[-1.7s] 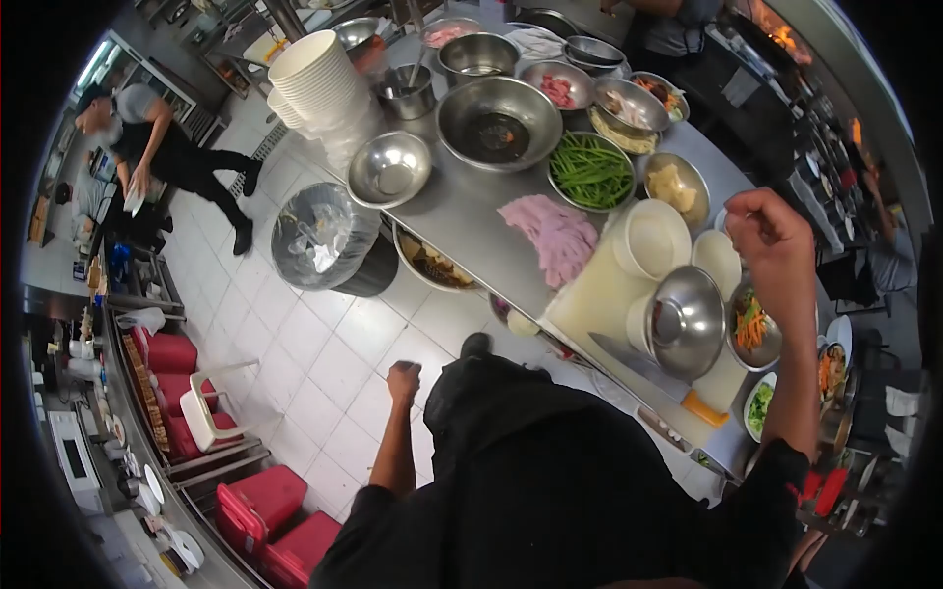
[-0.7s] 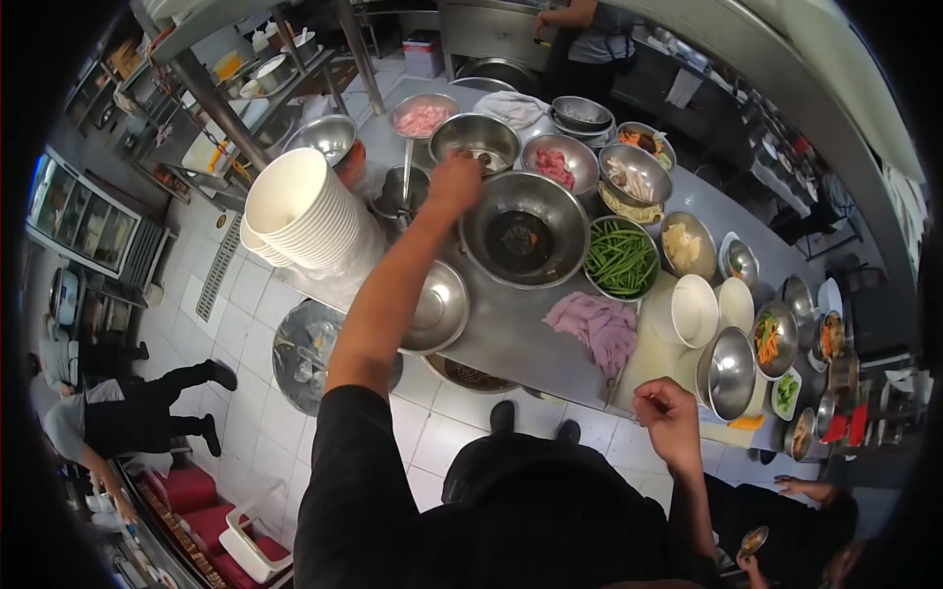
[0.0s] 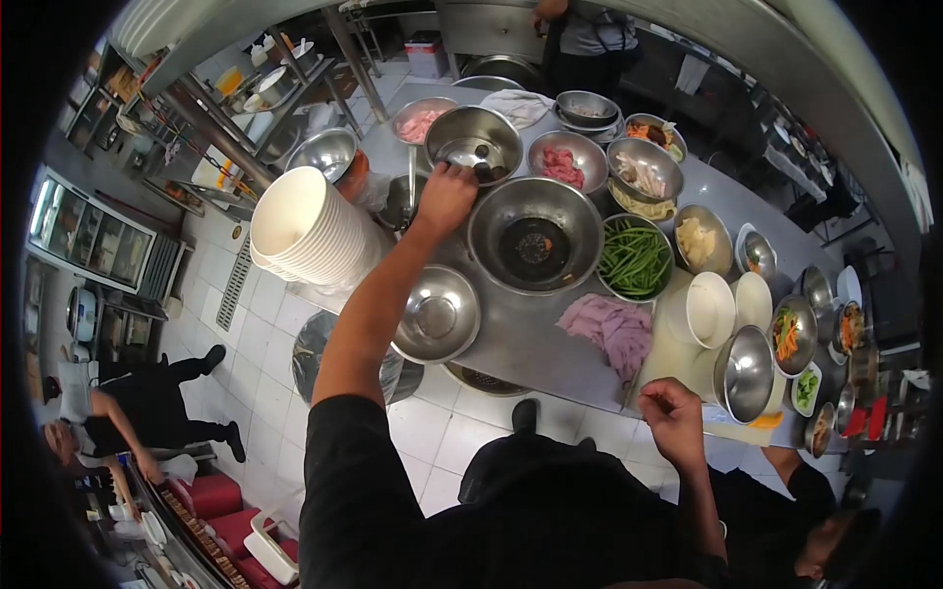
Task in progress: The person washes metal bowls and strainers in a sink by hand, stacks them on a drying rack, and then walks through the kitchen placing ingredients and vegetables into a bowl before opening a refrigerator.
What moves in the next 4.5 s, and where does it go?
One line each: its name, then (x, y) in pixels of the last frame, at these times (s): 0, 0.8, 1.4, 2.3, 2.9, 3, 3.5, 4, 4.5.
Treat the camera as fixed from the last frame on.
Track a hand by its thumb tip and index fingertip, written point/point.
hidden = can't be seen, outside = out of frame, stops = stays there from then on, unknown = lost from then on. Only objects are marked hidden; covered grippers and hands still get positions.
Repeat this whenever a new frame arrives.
steel bowl of fried chicken pieces: (821, 428) (821, 428) (824, 433) (811, 427) (797, 429) (766, 456) outside outside outside
left hand: (467, 191)/(467, 188) (486, 184)/(488, 163) (451, 330)/(449, 309) (696, 467)/(702, 457) outside outside outside outside outside
right hand: (643, 400)/(645, 395) (709, 398)/(711, 393) (823, 444)/(821, 444) (810, 447)/(808, 446) (814, 457)/(818, 444) (790, 478)/(793, 462) outside outside outside

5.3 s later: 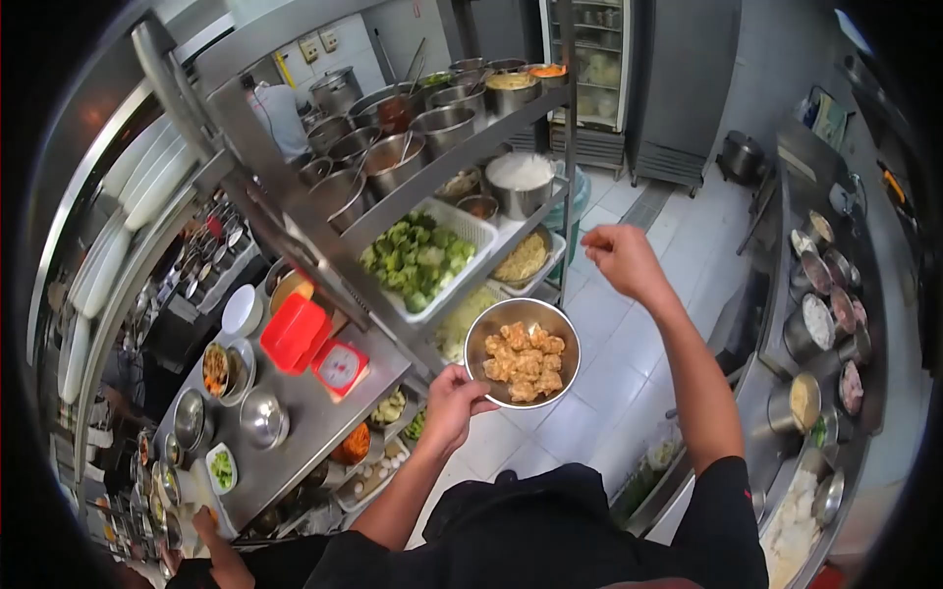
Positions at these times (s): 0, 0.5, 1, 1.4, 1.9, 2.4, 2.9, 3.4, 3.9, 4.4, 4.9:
steel bowl of fried chicken pieces: (522, 353) (557, 180) (546, 110) (542, 107) (560, 128) (560, 132) (562, 139) (558, 134) (555, 149) (544, 191) (547, 192)
handful of red onion chunks: hidden hidden (467, 83) (497, 91) (549, 110) (564, 125) (563, 133) (560, 129) (564, 142) (556, 184) (559, 186)
handful of red bell pepper pieces: hidden hidden hidden hidden hidden hidden hidden (488, 47) (539, 140) (530, 184) (535, 185)
left hand: (481, 380)/(471, 376) (525, 206)/(511, 206) (521, 126)/(512, 126) (520, 122)/(510, 123) (541, 145)/(531, 145) (545, 155)/(535, 155) (548, 162)/(536, 163) (544, 154)/(532, 155) (538, 171)/(529, 172) (520, 216)/(510, 215) (527, 216)/(517, 213)
right hand: (588, 246)/(585, 237) (471, 72)/(465, 70) (466, 81)/(454, 80) (460, 57)/(451, 55) (556, 113)/(542, 110) (497, 62)/(493, 61) (492, 75)/(493, 76) (492, 52)/(486, 52) (513, 97)/(496, 96) (424, 149)/(425, 150) (529, 105)/(523, 104)

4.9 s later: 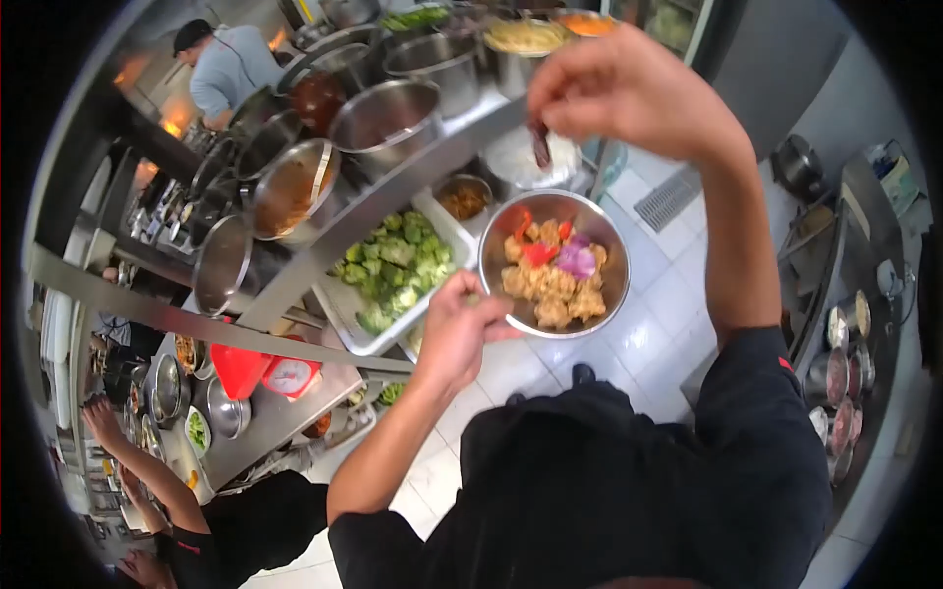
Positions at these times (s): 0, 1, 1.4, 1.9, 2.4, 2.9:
steel bowl of fried chicken pieces: (554, 264) (686, 153) (673, 83) (650, 73) (633, 63) (621, 18)
handful of red onion chunks: (576, 258) (693, 151) (679, 82) (649, 70) (631, 59) (621, 16)
handful of red bell pepper pieces: (538, 246) (680, 145) (667, 79) (645, 71) (629, 61) (618, 16)
glass refrigerator door with white frame: (675, 27) (675, 27) (675, 27) outside outside outside
left hand: (511, 298)/(497, 291) (678, 168)/(670, 163) (669, 96)/(662, 92) (663, 87)/(656, 86) (647, 74)/(641, 75) (632, 27)/(623, 28)
right hand: (555, 125)/(545, 119) (753, 68)/(748, 66) (739, 28)/(734, 23) outside outside outside

